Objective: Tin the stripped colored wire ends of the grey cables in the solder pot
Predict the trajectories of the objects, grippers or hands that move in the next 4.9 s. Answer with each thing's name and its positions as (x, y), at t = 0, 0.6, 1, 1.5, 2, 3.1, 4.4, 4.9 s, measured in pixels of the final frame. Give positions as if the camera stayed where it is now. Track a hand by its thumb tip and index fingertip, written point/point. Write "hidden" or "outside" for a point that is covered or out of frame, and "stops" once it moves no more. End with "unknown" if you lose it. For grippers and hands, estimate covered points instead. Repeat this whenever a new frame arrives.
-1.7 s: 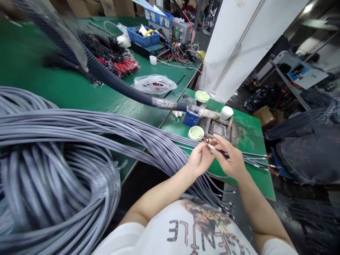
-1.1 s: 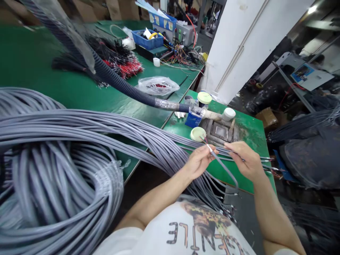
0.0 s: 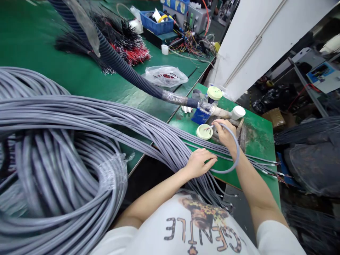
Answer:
grey cable with stripped colored wire ends: (233, 136) (229, 137) (250, 130) (248, 133) (252, 134) (235, 190) (243, 207) hidden
left hand: (216, 161)/(219, 160) (216, 161)/(220, 160) (216, 162)/(220, 161) (217, 162)/(220, 161) (216, 161)/(219, 161) (229, 172)/(229, 176) (229, 167)/(230, 162) (238, 176)/(241, 164)
right hand: (215, 123)/(212, 123) (211, 123)/(209, 124) (237, 120)/(234, 120) (238, 122)/(235, 123) (239, 124)/(236, 124) (230, 191)/(225, 186) (259, 217)/(258, 205) (298, 191)/(292, 186)

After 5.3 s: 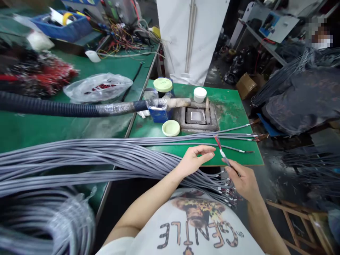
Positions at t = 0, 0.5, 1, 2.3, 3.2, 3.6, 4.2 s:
grey cable with stripped colored wire ends: (232, 167) (219, 167) (220, 156) (197, 140) (200, 129) (220, 131) (219, 130)
left hand: (213, 155)/(215, 151) (204, 148)/(203, 150) (204, 150)/(204, 150) (179, 141)/(181, 142) (185, 150)/(187, 149) stops
right hand: (228, 169)/(223, 160) (218, 170)/(212, 162) (207, 152)/(205, 144) (180, 136)/(182, 139) (177, 120)/(180, 122) (200, 112)/(202, 114) (200, 113)/(202, 114)

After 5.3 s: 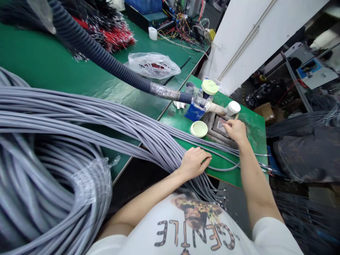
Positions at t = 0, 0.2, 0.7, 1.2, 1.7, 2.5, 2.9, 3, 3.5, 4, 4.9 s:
grey cable with stripped colored wire ends: (239, 147) (239, 148) (239, 148) (228, 142) (228, 142) (240, 150) (241, 152) (241, 153) (248, 167) (245, 163) (240, 157)
left hand: (211, 159)/(210, 158) (211, 159)/(210, 158) (211, 159)/(210, 158) (211, 158)/(211, 158) (211, 158)/(210, 158) (211, 159)/(210, 158) (211, 159)/(210, 158) (211, 159)/(210, 158) (214, 156)/(214, 156) (223, 148)/(223, 148) (229, 155)/(231, 153)
right hand: (224, 124)/(224, 127) (226, 125)/(227, 127) (226, 126)/(227, 128) (207, 124)/(208, 128) (208, 124)/(209, 127) (228, 126)/(228, 128) (229, 128)/(229, 130) (229, 129)/(229, 131) (235, 142)/(235, 148) (227, 155)/(225, 151) (224, 149)/(227, 147)

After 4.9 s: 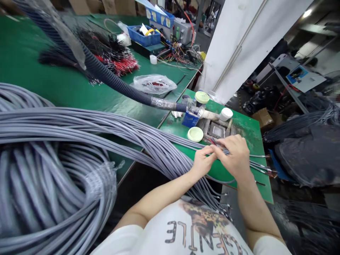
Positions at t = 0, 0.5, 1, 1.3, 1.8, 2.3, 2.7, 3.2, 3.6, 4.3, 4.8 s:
grey cable with stripped colored wire ends: (229, 153) (227, 155) (220, 156) (230, 128) (221, 123) (221, 122) (243, 124) (241, 126) (245, 136) (221, 183) (220, 186)
left hand: (220, 152)/(223, 151) (214, 151)/(217, 153) (204, 145)/(210, 148) (204, 155)/(207, 152) (204, 155)/(207, 153) (204, 156)/(207, 153) (203, 156)/(206, 155) (203, 156)/(205, 154) (203, 156)/(206, 154) (213, 168)/(213, 176) (215, 168)/(215, 170)
right hand: (214, 146)/(217, 144) (217, 148)/(214, 146) (212, 153)/(207, 145) (218, 126)/(214, 124) (204, 122)/(201, 124) (207, 121)/(203, 123) (231, 120)/(228, 121) (229, 122)/(226, 123) (233, 134)/(229, 130) (219, 189)/(209, 186) (217, 190)/(210, 185)

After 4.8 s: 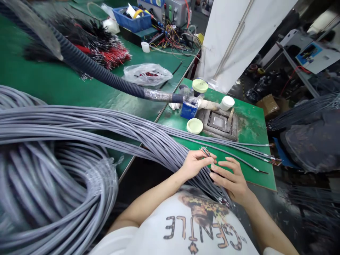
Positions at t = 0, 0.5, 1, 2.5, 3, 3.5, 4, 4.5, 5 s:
grey cable with stripped colored wire ends: (221, 177) (258, 201) hidden hidden hidden hidden hidden hidden hidden
grey cable with stripped colored wire ends: (244, 162) (244, 162) (258, 172) (246, 166) (244, 163) (235, 157) (227, 153) (225, 142) (222, 138)
left hand: (215, 160)/(215, 161) (225, 158)/(227, 153) (229, 171)/(228, 171) (230, 154)/(226, 155) (227, 152)/(224, 152) (213, 149)/(211, 151) (207, 138)/(206, 139) (206, 149)/(207, 149) (207, 150)/(208, 151)
right hand: (218, 181)/(211, 176) (272, 208)/(265, 197) (267, 172)/(257, 164) (233, 157)/(230, 154) (232, 155)/(231, 154) (220, 147)/(218, 147) (211, 136)/(210, 139) (202, 123)/(204, 129) (200, 123)/(200, 127)

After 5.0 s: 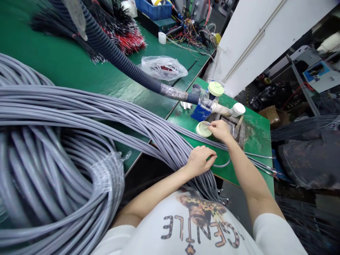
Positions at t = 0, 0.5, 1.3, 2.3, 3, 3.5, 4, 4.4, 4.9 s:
grey cable with stripped colored wire ends: (229, 146) (241, 145) (239, 146) (240, 144) (244, 148) (244, 158) (238, 165) (242, 170) (237, 175)
left hand: (216, 157)/(217, 157) (216, 157)/(217, 158) (216, 157)/(216, 158) (216, 157)/(216, 158) (217, 156)/(217, 156) (224, 142)/(222, 142) (227, 148)/(237, 148) (237, 158)/(239, 156) (235, 164)/(236, 166)
right hand: (210, 127)/(210, 131) (234, 127)/(233, 132) (224, 127)/(226, 133) (232, 127)/(232, 131) (234, 129)/(234, 134) (228, 144)/(226, 146) (232, 157)/(234, 139) (231, 150)/(232, 145) (252, 142)/(247, 144)

